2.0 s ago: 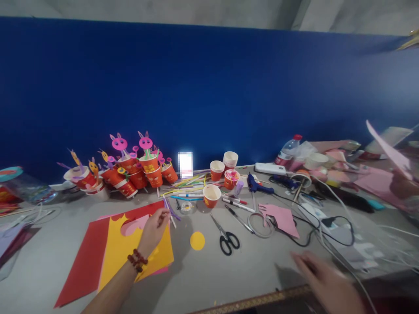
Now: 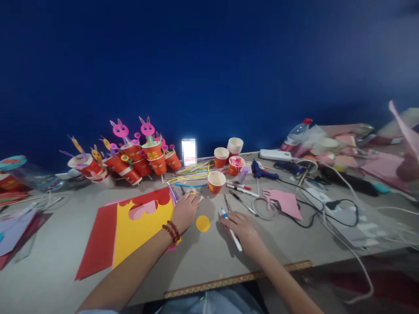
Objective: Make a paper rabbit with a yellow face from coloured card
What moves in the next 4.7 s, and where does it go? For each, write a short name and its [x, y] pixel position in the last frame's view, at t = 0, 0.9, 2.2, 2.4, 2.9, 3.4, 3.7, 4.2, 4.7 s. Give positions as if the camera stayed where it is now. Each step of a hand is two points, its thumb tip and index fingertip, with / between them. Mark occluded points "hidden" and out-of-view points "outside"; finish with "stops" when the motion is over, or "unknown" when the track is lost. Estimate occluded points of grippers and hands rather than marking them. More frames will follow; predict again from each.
white marker with blue tip: [231, 230] [218, 216] stops
left hand: [199, 206]/[202, 202] [196, 238]/[203, 231] stops
right hand: [229, 227]/[218, 222] [208, 218]/[209, 219] stops

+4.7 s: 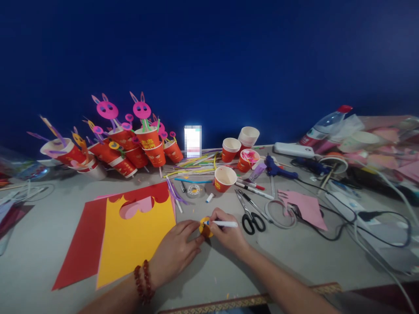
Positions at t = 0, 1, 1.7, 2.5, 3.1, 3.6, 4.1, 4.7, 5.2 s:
white marker with blue tip: [223, 223] [231, 220] stops

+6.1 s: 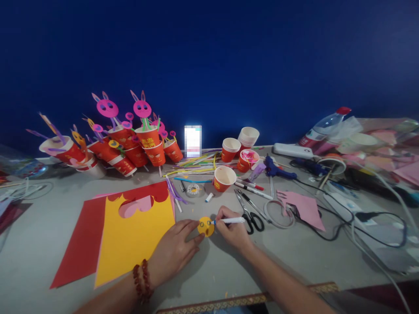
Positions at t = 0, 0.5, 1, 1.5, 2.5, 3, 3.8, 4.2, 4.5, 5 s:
white marker with blue tip: [230, 221] [228, 221] [228, 221] [228, 221] [231, 218] [221, 224] stops
right hand: [218, 222]/[220, 225] [217, 221]/[219, 225] [217, 221]/[219, 225] [217, 221]/[219, 225] [216, 217]/[219, 221] [212, 224]/[211, 227] stops

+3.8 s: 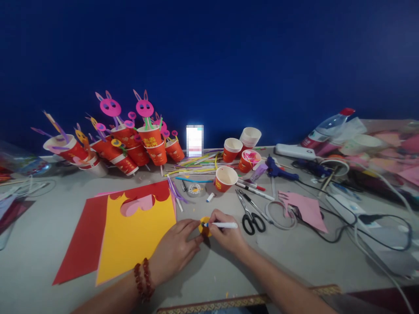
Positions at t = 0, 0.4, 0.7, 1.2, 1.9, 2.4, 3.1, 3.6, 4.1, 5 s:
white marker with blue tip: [222, 225] [222, 225] [222, 225] [222, 223] [222, 224] [222, 223] [240, 214] [236, 212] [243, 210] [236, 219]
small white marker cap: [210, 197] [210, 197] [210, 197] [210, 197] [210, 197] [210, 197] [210, 197] [210, 197] [211, 197] [208, 220]
left hand: [197, 245]/[205, 236] [197, 245]/[205, 235] [197, 245]/[206, 235] [197, 245]/[205, 235] [198, 245]/[206, 236] [198, 245]/[206, 235] [197, 245]/[207, 235] [179, 218]/[182, 218] [210, 200]/[207, 200] [209, 221]/[207, 223]
right hand: [213, 225]/[212, 228] [213, 225]/[212, 228] [213, 224]/[212, 228] [213, 222]/[213, 227] [213, 224]/[213, 227] [213, 224]/[213, 228] [226, 209]/[228, 213] [224, 208]/[225, 213] [231, 205]/[232, 211] [226, 215]/[225, 222]

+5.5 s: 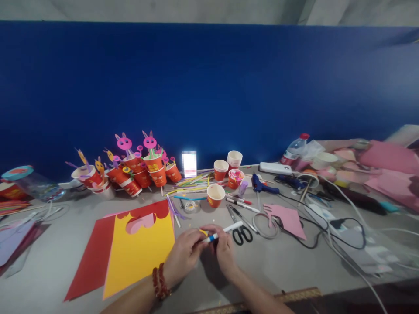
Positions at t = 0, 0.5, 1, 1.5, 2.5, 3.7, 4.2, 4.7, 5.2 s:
white marker with blue tip: [226, 230] [206, 218] [199, 212] stops
small white marker cap: [206, 241] [190, 223] [186, 218] stops
thin black pen: [244, 220] [244, 220] [235, 204] [218, 229] [213, 228] stops
left hand: [207, 240]/[208, 246] [192, 224]/[192, 226] [189, 233]/[193, 229] [193, 254]/[200, 245] [195, 258]/[199, 248] stops
right hand: [216, 225]/[203, 233] [231, 217]/[228, 217] [242, 213]/[232, 210] [208, 228]/[209, 230] [205, 231]/[205, 235] stops

